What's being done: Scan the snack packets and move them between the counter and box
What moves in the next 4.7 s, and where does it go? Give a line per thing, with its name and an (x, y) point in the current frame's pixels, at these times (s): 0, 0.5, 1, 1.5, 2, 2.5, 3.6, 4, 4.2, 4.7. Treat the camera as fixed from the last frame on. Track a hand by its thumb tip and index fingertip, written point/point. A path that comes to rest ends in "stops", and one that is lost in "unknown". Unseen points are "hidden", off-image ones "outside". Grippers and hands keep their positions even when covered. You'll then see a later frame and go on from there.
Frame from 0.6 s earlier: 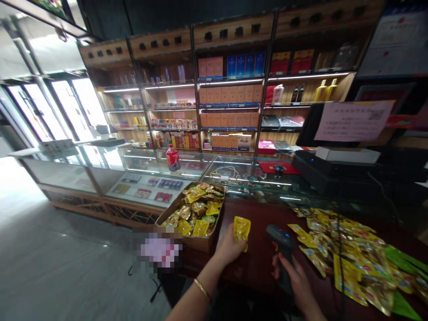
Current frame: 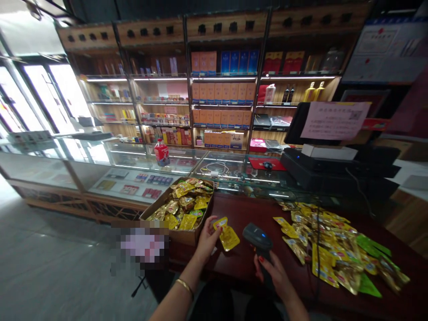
dark gray barcode scanner: (259, 243) (245, 256) (249, 260) (250, 257) (274, 244) (282, 244) (280, 246) (275, 245) (261, 264) (257, 273)
yellow snack packet: (227, 235) (226, 247) (226, 242) (227, 243) (234, 236) (284, 221) hidden hidden hidden hidden
yellow snack packet: hidden hidden hidden hidden hidden hidden (219, 225) (230, 235) (229, 235) (229, 229)
left hand: (222, 227)/(218, 218) (223, 233)/(228, 230) (226, 237)/(229, 227) (227, 237)/(230, 228) (230, 230)/(230, 222) (275, 222)/(276, 216) (220, 216)/(214, 211) (232, 239)/(224, 222) (231, 238)/(232, 230) (232, 244)/(228, 222)
right hand: (260, 256)/(257, 261) (246, 272)/(247, 281) (250, 277)/(248, 288) (248, 274)/(248, 284) (275, 254)/(266, 248) (277, 255)/(273, 254) (276, 257)/(270, 249) (272, 258)/(269, 256) (260, 278)/(262, 284) (256, 289)/(255, 303)

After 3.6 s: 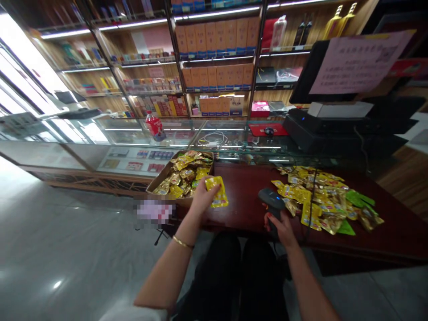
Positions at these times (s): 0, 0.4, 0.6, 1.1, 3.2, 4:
dark gray barcode scanner: (272, 204) (268, 204) (255, 219) (251, 225) (260, 229) (266, 230)
yellow snack packet: (217, 192) (228, 199) (227, 199) (227, 194) hidden hidden
yellow snack packet: hidden hidden hidden hidden (208, 167) (238, 204)
left hand: (218, 185)/(211, 180) (229, 202)/(223, 188) (229, 201)/(230, 194) (231, 206)/(226, 189) (202, 178)/(206, 171) (239, 211)/(239, 193)
right hand: (268, 213)/(264, 207) (264, 214)/(262, 212) (254, 229)/(255, 232) (250, 237)/(249, 245) (257, 241)/(256, 244) (262, 243)/(263, 252)

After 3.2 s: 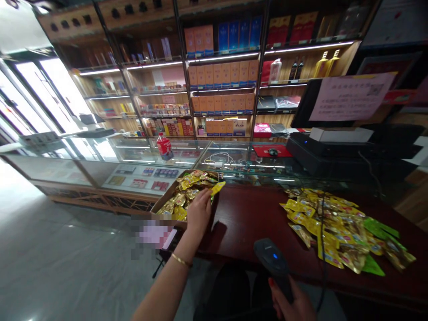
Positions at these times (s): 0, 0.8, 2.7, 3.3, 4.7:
dark gray barcode scanner: (273, 262) (280, 263) (280, 254) (268, 234) (267, 234)
yellow snack packet: (217, 188) (247, 230) hidden hidden hidden
left hand: (210, 199)/(214, 192) (247, 238)/(248, 216) (211, 198)/(212, 195) (205, 202)/(208, 201) (235, 229)/(235, 222)
right hand: (271, 279)/(269, 281) (278, 281)/(279, 294) (278, 269)/(276, 277) (267, 243)/(262, 241) (266, 245)/(262, 242)

